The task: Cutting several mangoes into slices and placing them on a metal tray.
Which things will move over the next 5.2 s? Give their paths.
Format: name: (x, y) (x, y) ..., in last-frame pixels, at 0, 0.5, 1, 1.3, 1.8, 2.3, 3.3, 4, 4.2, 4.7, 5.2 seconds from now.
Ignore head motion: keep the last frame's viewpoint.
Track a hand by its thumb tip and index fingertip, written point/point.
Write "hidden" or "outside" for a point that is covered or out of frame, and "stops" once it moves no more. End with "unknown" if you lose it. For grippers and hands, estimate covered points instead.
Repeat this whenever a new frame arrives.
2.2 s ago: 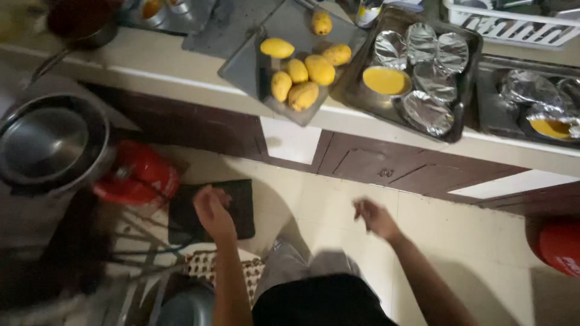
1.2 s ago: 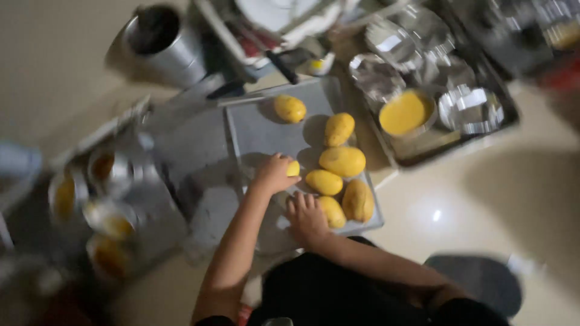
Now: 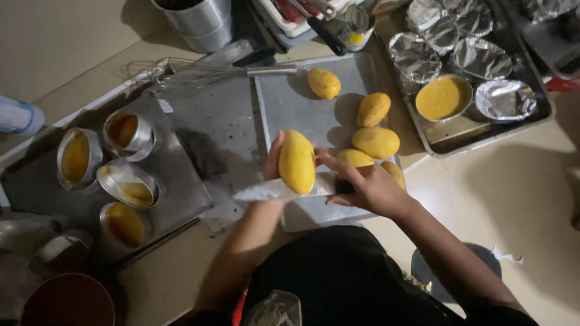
yellow mango: (297, 162) (302, 152) (290, 155) (302, 162) (288, 174) (294, 170) (291, 176) (287, 171) (283, 169) (300, 169) (286, 167)
black-handled kitchen knife: (313, 187) (322, 176) (307, 179) (300, 189) (315, 191) (304, 194) (310, 193) (313, 184) (309, 183) (287, 195) (311, 182)
left hand: (285, 133)/(313, 140) (277, 129)/(288, 113) (266, 138)/(278, 122) (282, 143)/(291, 127) (274, 149)/(287, 134) (277, 149)/(292, 132) (268, 152)/(280, 135) (264, 147)/(276, 132) (263, 145)/(276, 129) (277, 145)/(291, 127) (268, 149)/(276, 130)
right hand: (330, 203)/(328, 157) (326, 195)/(351, 182) (315, 196)/(343, 183) (310, 202)/(337, 189) (320, 207)/(349, 192) (311, 208)/(338, 193) (309, 212)/(335, 196) (323, 187)/(341, 181) (325, 175)/(333, 177) (316, 180)/(323, 185) (326, 172)/(335, 185)

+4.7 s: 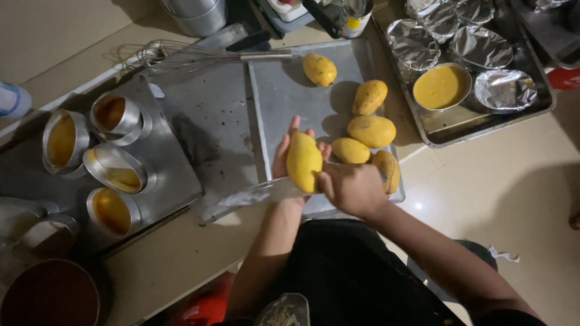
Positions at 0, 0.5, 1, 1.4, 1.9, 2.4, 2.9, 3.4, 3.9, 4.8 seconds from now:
yellow mango: (304, 162) (290, 160) (293, 159) (290, 161) (298, 166) (305, 169) (305, 167) (303, 175) (292, 170) (310, 175)
black-handled kitchen knife: (290, 188) (314, 175) (284, 179) (314, 177) (287, 183) (323, 184) (291, 189) (288, 194) (326, 183) (292, 187)
left hand: (281, 137)/(295, 119) (272, 140)/(280, 121) (273, 141)/(286, 120) (268, 144)/(279, 122) (277, 142)/(290, 122) (282, 142)/(296, 125) (287, 141)/(298, 127) (285, 142)/(298, 133) (271, 143)/(283, 134) (291, 150)/(303, 127)
right hand: (320, 174)/(327, 179) (330, 166)/(339, 180) (320, 168)/(331, 180) (328, 166)/(340, 178) (328, 171)/(338, 180) (330, 177)/(336, 187) (329, 178)/(335, 186) (334, 177)/(338, 189) (352, 175)/(359, 188) (332, 172)/(340, 186)

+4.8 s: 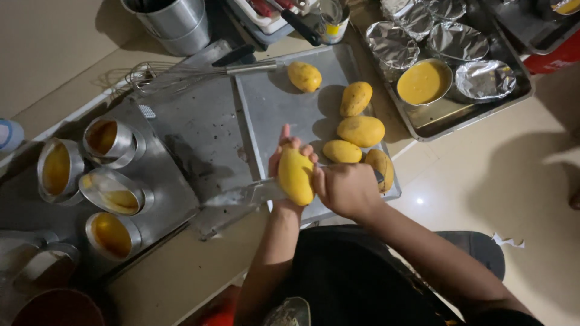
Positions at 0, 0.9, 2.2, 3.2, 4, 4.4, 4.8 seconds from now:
yellow mango: (296, 176) (288, 173) (297, 177) (300, 183) (280, 177) (272, 175) (275, 181)
black-handled kitchen knife: (279, 188) (313, 189) (282, 190) (312, 168) (287, 155) (291, 139) (294, 123)
left hand: (275, 152)/(285, 129) (268, 146)/(278, 129) (276, 148)/(287, 133) (277, 155)/(294, 135) (263, 155)/(275, 135) (250, 151)/(275, 139) (264, 153)/(284, 146)
right hand: (317, 170)/(327, 184) (326, 178)/(343, 195) (318, 174)/(333, 189) (325, 163)/(341, 181) (293, 155)/(302, 162) (300, 127)/(312, 147) (299, 131)/(308, 144)

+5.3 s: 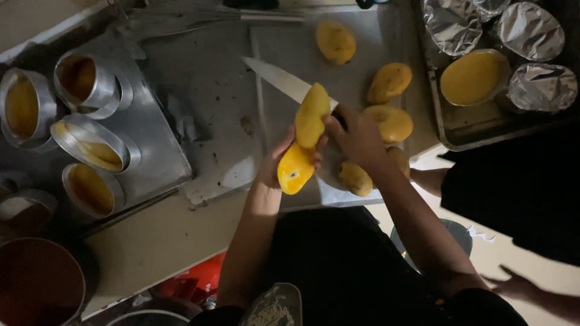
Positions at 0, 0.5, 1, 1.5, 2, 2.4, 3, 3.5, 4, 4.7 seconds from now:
yellow mango: (295, 169) (279, 173) (284, 162) (279, 165) (274, 169) (274, 173) (257, 172) (259, 156) (269, 165) (274, 168)
black-handled kitchen knife: (329, 104) (357, 125) (378, 132) (365, 159) (343, 170) (341, 174) (338, 172) (340, 173) (337, 177) (335, 174)
cut mango slice: (313, 115) (296, 119) (298, 118) (303, 115) (302, 113) (301, 112) (298, 111) stops
left hand: (289, 126)/(319, 125) (273, 132)/(302, 133) (284, 129)/(271, 109) (275, 133)/(267, 112) (279, 137)/(271, 115) (283, 142)/(276, 118) (248, 137)/(271, 97) (252, 126)/(261, 105) (265, 138)/(272, 116) (272, 142)/(277, 119)
right hand: (325, 118)/(333, 118) (351, 141)/(370, 140) (376, 153)/(381, 150) (363, 162)/(365, 174) (360, 177)/(361, 199) (358, 177)/(360, 202) (356, 174)/(358, 202) stops

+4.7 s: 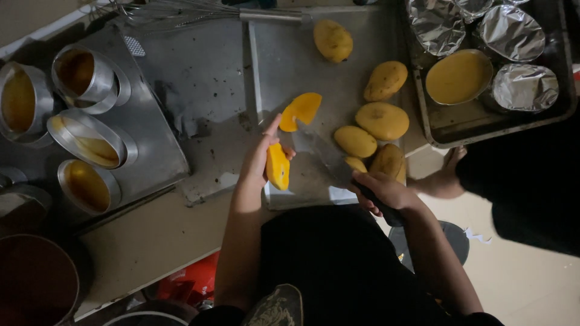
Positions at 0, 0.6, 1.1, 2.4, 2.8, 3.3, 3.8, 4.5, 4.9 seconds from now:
yellow mango: (277, 166) (277, 161) (280, 161) (307, 127) (303, 121) (307, 161) (307, 165) (298, 144) (302, 125)
black-handled kitchen knife: (340, 171) (345, 164) (346, 164) (411, 143) (403, 134) (351, 130) (355, 132) (342, 138) (366, 106)
cut mango slice: (301, 110) (301, 102) (304, 102) (302, 79) (297, 47) stops
left hand: (276, 139)/(281, 116) (268, 134)/(281, 111) (270, 128)/(286, 110) (293, 90)/(311, 85) (279, 82)/(293, 80) (279, 117)/(289, 94) (275, 121)/(284, 98) (267, 127)/(284, 115) (268, 111)/(282, 83)
right hand: (356, 173)/(360, 197) (358, 166)/(364, 187) (360, 167)/(364, 191) (422, 160)/(408, 188) (383, 163)/(382, 166) (333, 170)/(335, 165) (334, 171)/(340, 170) (330, 163)/(330, 167) (323, 152)/(340, 138)

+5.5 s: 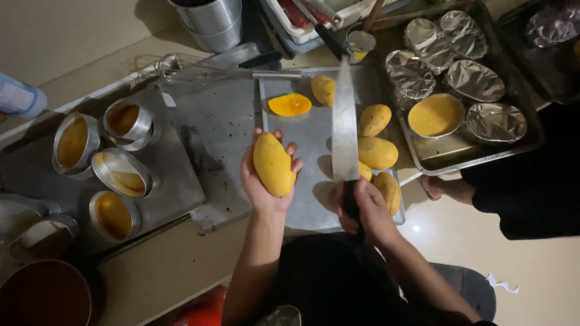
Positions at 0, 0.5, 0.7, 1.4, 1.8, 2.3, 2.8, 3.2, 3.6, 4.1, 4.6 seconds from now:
yellow mango: (273, 164) (290, 157) (299, 157) (296, 154) (296, 152) (307, 153) (304, 153) (306, 155) stops
black-handled kitchen knife: (346, 161) (323, 207) (326, 197) (326, 190) (327, 190) (315, 190) (327, 192) (329, 194) (333, 194) stops
left hand: (249, 147)/(261, 131) (268, 142)/(283, 123) (277, 142)/(292, 123) (276, 139)/(286, 122) (276, 137)/(284, 122) (284, 138)/(297, 125) (282, 135)/(296, 121) (285, 136)/(297, 123) (289, 135)/(301, 123) stops
right hand: (362, 180)/(344, 199) (338, 222)/(351, 205) (338, 213)/(360, 202) (333, 205)/(358, 196) (333, 207)/(361, 199) (320, 205)/(341, 193) (334, 208)/(364, 203) (335, 207)/(365, 203) stops

